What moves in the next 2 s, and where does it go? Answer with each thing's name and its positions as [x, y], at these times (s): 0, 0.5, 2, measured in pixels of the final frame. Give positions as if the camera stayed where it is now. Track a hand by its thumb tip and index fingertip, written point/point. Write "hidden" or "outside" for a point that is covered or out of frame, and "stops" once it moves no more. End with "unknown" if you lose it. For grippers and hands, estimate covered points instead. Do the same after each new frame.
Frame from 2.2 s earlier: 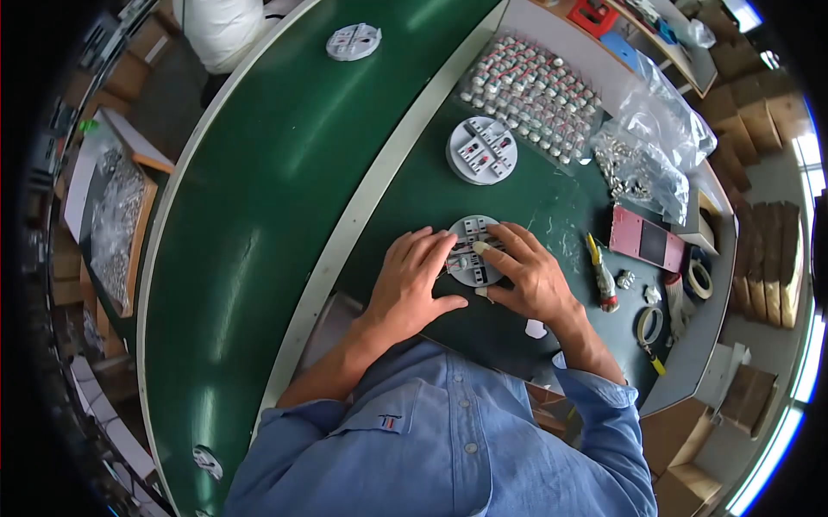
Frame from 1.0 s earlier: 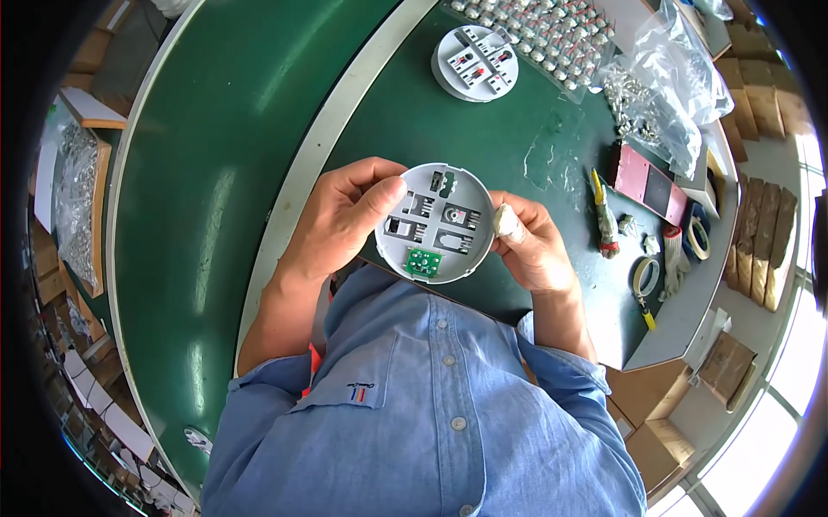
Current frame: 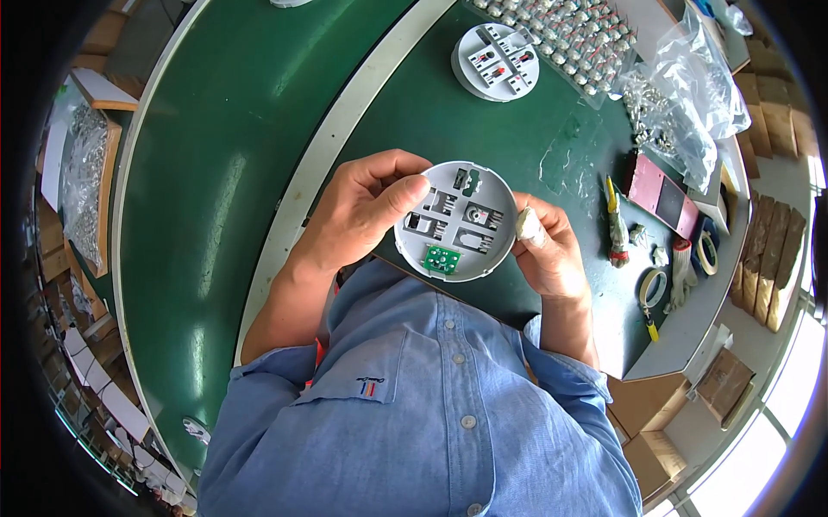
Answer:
round grey plastic housing: [447, 223] [447, 224] [522, 226]

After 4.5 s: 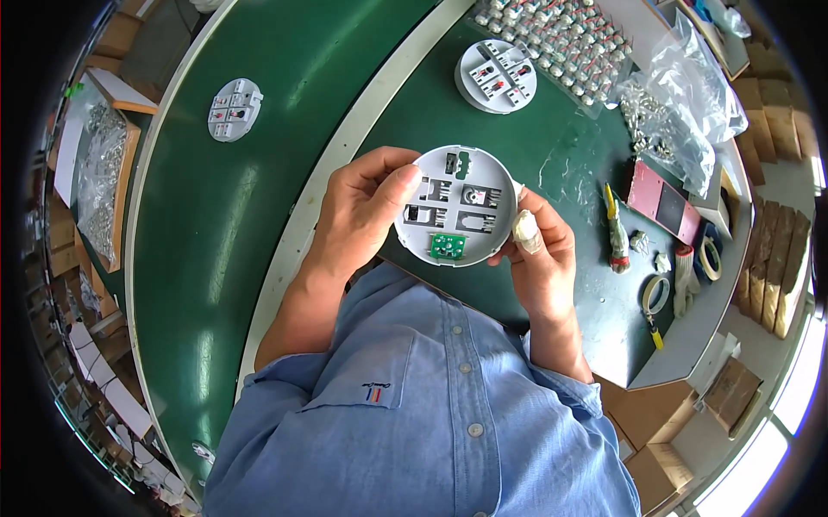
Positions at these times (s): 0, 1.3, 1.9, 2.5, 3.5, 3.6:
round grey plastic housing: [455, 206] [305, 42] [315, 63] stops
round grey plastic housing: [234, 110] [234, 110] [278, 129] [531, 178] [522, 177] [521, 175]
left hand: [416, 175]/[428, 170] [344, 100]/[331, 59] [313, 166]/[283, 103] [474, 249]/[454, 155] [463, 222]/[463, 159] [465, 222]/[464, 159]
right hand: [518, 218]/[501, 186] [524, 213]/[516, 185] [510, 208]/[496, 182] [524, 198]/[537, 158] [657, 132]/[653, 123] [655, 132]/[651, 123]

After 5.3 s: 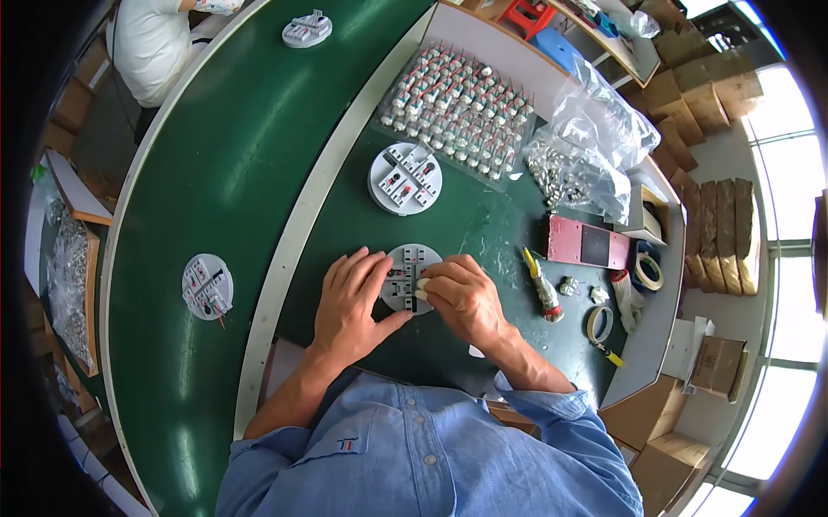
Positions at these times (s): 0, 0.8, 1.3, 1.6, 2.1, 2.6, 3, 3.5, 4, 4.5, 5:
glue tube with yellow tip: [543, 287] [543, 287] [543, 287] [543, 287] [543, 287] [543, 287] [543, 287] [543, 287] [543, 287] [554, 309] [432, 303]
small motor with wires: hidden hidden hidden hidden hidden [500, 270] [393, 292] stops
left hand: [403, 312]/[391, 260] [404, 314]/[391, 263] [404, 316]/[390, 266] [403, 317]/[388, 268] [387, 306]/[379, 257] [399, 308]/[390, 253] [401, 308]/[387, 253] [413, 306]/[392, 254] [401, 317]/[387, 261] stops
right hand: [429, 296]/[425, 287] [433, 276]/[426, 257] [413, 118]/[423, 88] [426, 126]/[440, 88] [477, 267]/[484, 236] [492, 283]/[495, 259] [413, 301]/[392, 278] [430, 287]/[406, 272] [549, 303]/[566, 274] [521, 317]/[536, 281] [411, 323]/[397, 291]

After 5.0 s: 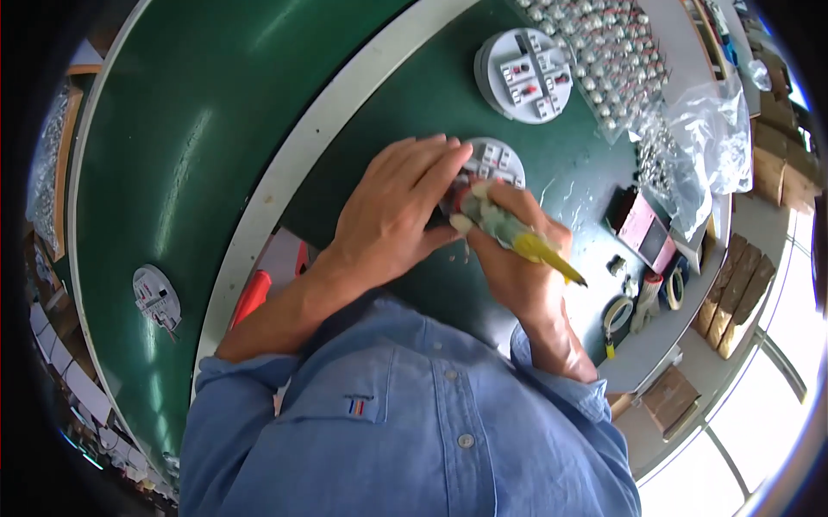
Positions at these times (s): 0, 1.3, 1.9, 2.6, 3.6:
glue tube with yellow tip: [510, 231] [553, 193] [523, 210] [578, 231] hidden
left hand: [446, 230]/[465, 157] [460, 203]/[472, 137] [467, 211]/[473, 147] [452, 207]/[461, 140] [462, 218]/[471, 153]
right hand: [469, 243]/[472, 200] [507, 196]/[523, 172] [499, 223]/[505, 195] [550, 240]/[561, 223] [499, 210]/[499, 192]

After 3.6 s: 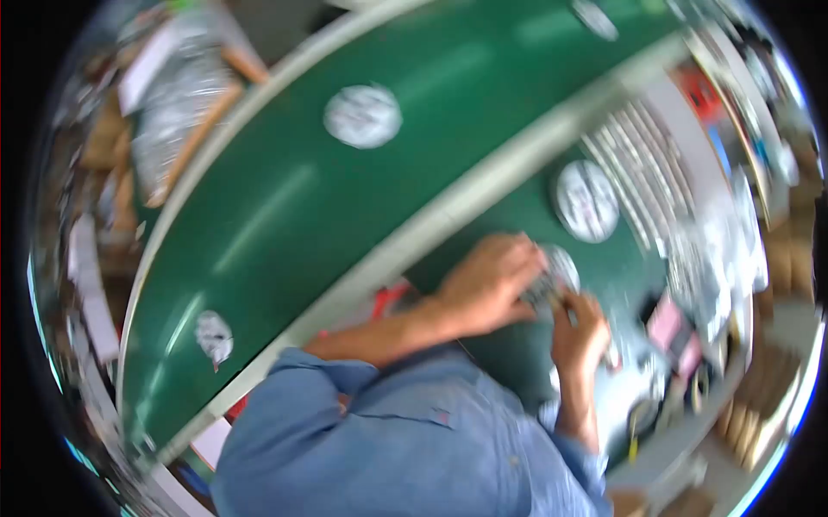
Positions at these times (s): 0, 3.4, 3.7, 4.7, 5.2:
round grey plastic housing: [550, 277] [591, 323] [589, 323] [391, 170] [391, 170]
round grey plastic housing: [362, 116] [362, 116] [362, 116] [362, 116] [271, 225]
left hand: [530, 312]/[547, 261] [519, 286]/[523, 282] [520, 285]/[526, 281] [284, 185]/[285, 161] [266, 197]/[270, 186]
right hand: [558, 311]/[560, 296] [588, 315]/[549, 303] [588, 317]/[551, 303] [575, 311]/[566, 295] [559, 321]/[559, 303]

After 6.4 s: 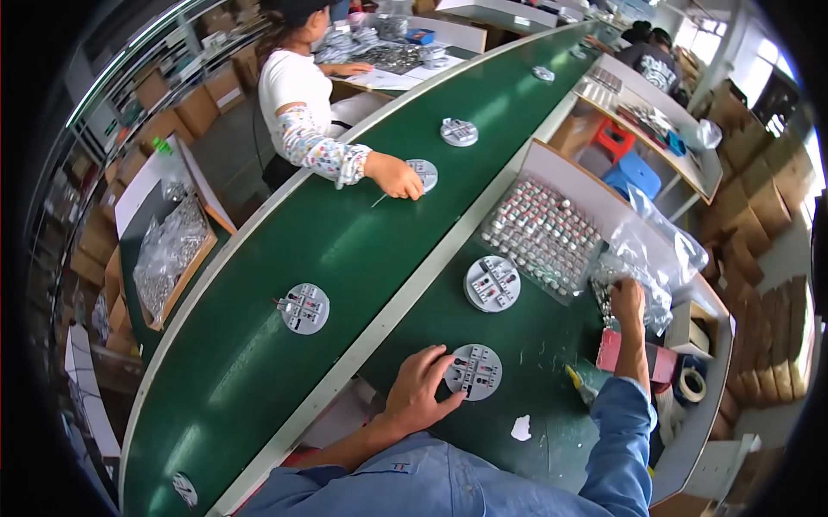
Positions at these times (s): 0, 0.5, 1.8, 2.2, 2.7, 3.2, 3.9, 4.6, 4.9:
small motor with wires: hidden hidden hidden hidden [529, 233] [535, 360] [459, 371] stops
left hand: [459, 388]/[451, 356] [464, 393]/[461, 351] [465, 397]/[463, 357] [467, 398]/[466, 357] [467, 398]/[464, 357] [463, 395]/[460, 346] [463, 391]/[455, 339] [455, 385]/[452, 341] [450, 378]/[457, 356]
right hand: [613, 291]/[615, 287] [568, 346]/[568, 328] [516, 298]/[519, 275] [503, 224]/[514, 204] [518, 243]/[528, 213] [539, 374]/[541, 349] [468, 382]/[462, 368] [536, 392]/[541, 359] [596, 418]/[603, 391]

